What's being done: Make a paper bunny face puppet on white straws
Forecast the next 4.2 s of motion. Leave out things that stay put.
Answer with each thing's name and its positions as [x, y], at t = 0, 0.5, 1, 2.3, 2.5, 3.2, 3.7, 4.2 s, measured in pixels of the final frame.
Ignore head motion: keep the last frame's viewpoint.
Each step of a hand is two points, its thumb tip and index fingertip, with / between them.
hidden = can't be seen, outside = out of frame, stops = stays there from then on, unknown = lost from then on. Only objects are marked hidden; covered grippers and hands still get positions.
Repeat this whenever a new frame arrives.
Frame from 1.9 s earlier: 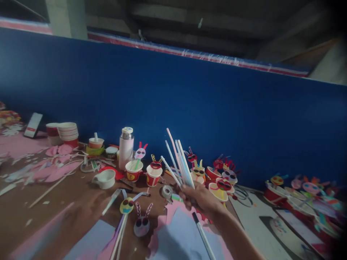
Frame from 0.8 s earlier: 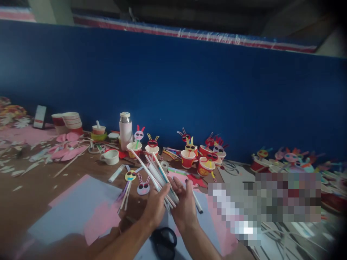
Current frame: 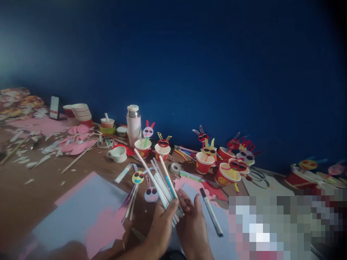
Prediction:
short white straws: [164, 194] [187, 202] [195, 207] [202, 220] [202, 218] [199, 215] [199, 208] [219, 208]
bunch of long pastel and blue straws: [158, 186] [180, 197] [190, 199] [188, 211] [187, 213] [186, 209] [187, 205] [184, 197]
left hand: [180, 198]/[181, 198] [195, 218]/[193, 215] [202, 232]/[203, 230] [198, 221]/[200, 232] [196, 222]/[195, 234] [197, 221]/[196, 231] [197, 225]/[193, 223] [193, 211]/[188, 214]
right hand: [196, 192]/[179, 190] [199, 207]/[194, 203] [196, 211]/[194, 199] [208, 196]/[207, 200] [209, 196]/[208, 200] [206, 194]/[201, 196] [200, 201]/[201, 203] [227, 198]/[215, 202]

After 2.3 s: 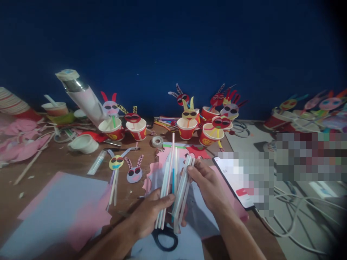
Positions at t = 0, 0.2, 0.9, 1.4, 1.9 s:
short white straws: [183, 191] [182, 189] [179, 187] [179, 179] [199, 176]
bunch of long pastel and blue straws: [168, 186] [168, 187] [166, 185] [168, 179] [163, 173]
left hand: [178, 194]/[182, 201] [176, 195]/[178, 203] [176, 194]/[179, 200] [177, 197]/[177, 191] [172, 186]/[170, 186]
right hand: [188, 166]/[187, 169] [189, 166]/[188, 170] [185, 166]/[181, 167] [179, 174]/[181, 174] [206, 165]/[195, 170]

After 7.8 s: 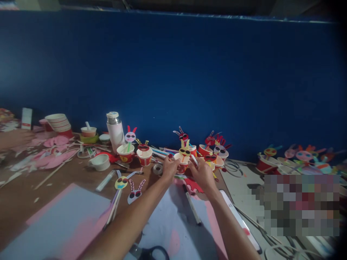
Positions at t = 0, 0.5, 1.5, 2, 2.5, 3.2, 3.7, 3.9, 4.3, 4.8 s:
short white straws: [194, 160] [202, 167] [172, 215] [165, 220] [160, 211] [156, 219] [158, 223] [159, 220] [157, 224] [154, 218]
left hand: [179, 157]/[178, 156] [180, 159]/[180, 159] [165, 202]/[166, 207] [161, 214]/[166, 233] [159, 219]/[163, 226] [160, 217]/[161, 232] [162, 222]/[160, 238] [163, 225]/[162, 238] [162, 218]/[162, 235] [158, 212]/[159, 225]
right hand: [191, 162]/[190, 160] [196, 167]/[193, 169] [181, 190]/[167, 200] [173, 194]/[161, 204] [163, 201]/[160, 209] [157, 210]/[160, 221] [159, 208]/[160, 217] [160, 209]/[160, 216] [158, 209]/[158, 217] [161, 206]/[160, 213]

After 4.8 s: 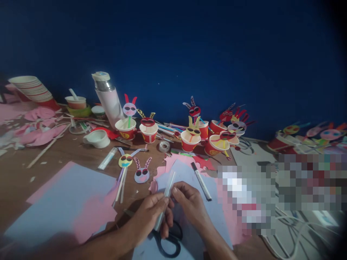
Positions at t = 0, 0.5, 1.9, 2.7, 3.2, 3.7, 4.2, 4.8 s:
short white straws: [165, 200] [165, 201] [170, 197] [165, 190] [162, 189] [171, 199] [176, 229] [177, 259]
left hand: [171, 196]/[171, 205] [170, 197]/[171, 210] [175, 199]/[169, 211] [170, 193]/[166, 204] [167, 189]/[167, 195] [172, 204]/[171, 213] [172, 229]/[171, 240] [171, 254]/outside
right hand: [173, 189]/[171, 194] [171, 192]/[173, 196] [177, 199]/[175, 206] [174, 197]/[168, 199] [171, 201]/[165, 187] [188, 190]/[184, 176] [180, 219]/[176, 226] [176, 236]/[170, 256]

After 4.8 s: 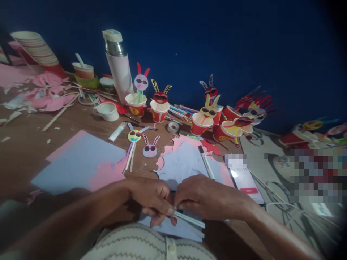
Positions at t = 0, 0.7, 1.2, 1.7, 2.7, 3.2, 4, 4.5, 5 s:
short white straws: [183, 218] [178, 172] [172, 177] [172, 179] [171, 175] [173, 178] [173, 179] [174, 181] [173, 184]
left hand: [179, 214]/[158, 227] [172, 158]/[176, 159] [175, 160]/[173, 170] unknown
right hand: [183, 202]/[176, 216] [189, 174]/[182, 177] [180, 178]/[176, 177] [179, 180]/[175, 181] [188, 200]/[174, 183] [176, 181]/[175, 187] [177, 183]/[178, 188] [177, 184]/[179, 190] [176, 187]/[181, 189]

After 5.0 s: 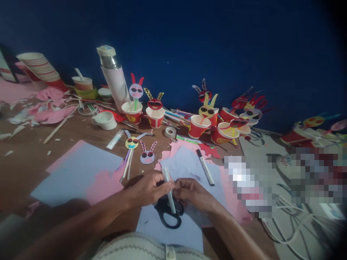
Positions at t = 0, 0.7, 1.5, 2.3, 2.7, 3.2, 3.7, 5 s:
short white straws: [170, 191] [168, 190] [169, 189] [168, 177] [167, 178] [166, 179] [172, 190] [180, 191]
left hand: [174, 184]/[171, 193] [176, 179]/[172, 187] [176, 177]/[172, 185] [173, 173]/[171, 175] [173, 177]/[170, 182] [171, 177]/[169, 180] [177, 188]/[172, 191] [181, 191]/[175, 193]
right hand: [173, 194]/[179, 196] [176, 191]/[175, 193] [178, 182]/[179, 187] [178, 180]/[177, 183] [180, 180]/[178, 185] [178, 183]/[175, 185] [180, 179]/[181, 188] [184, 175]/[184, 175]

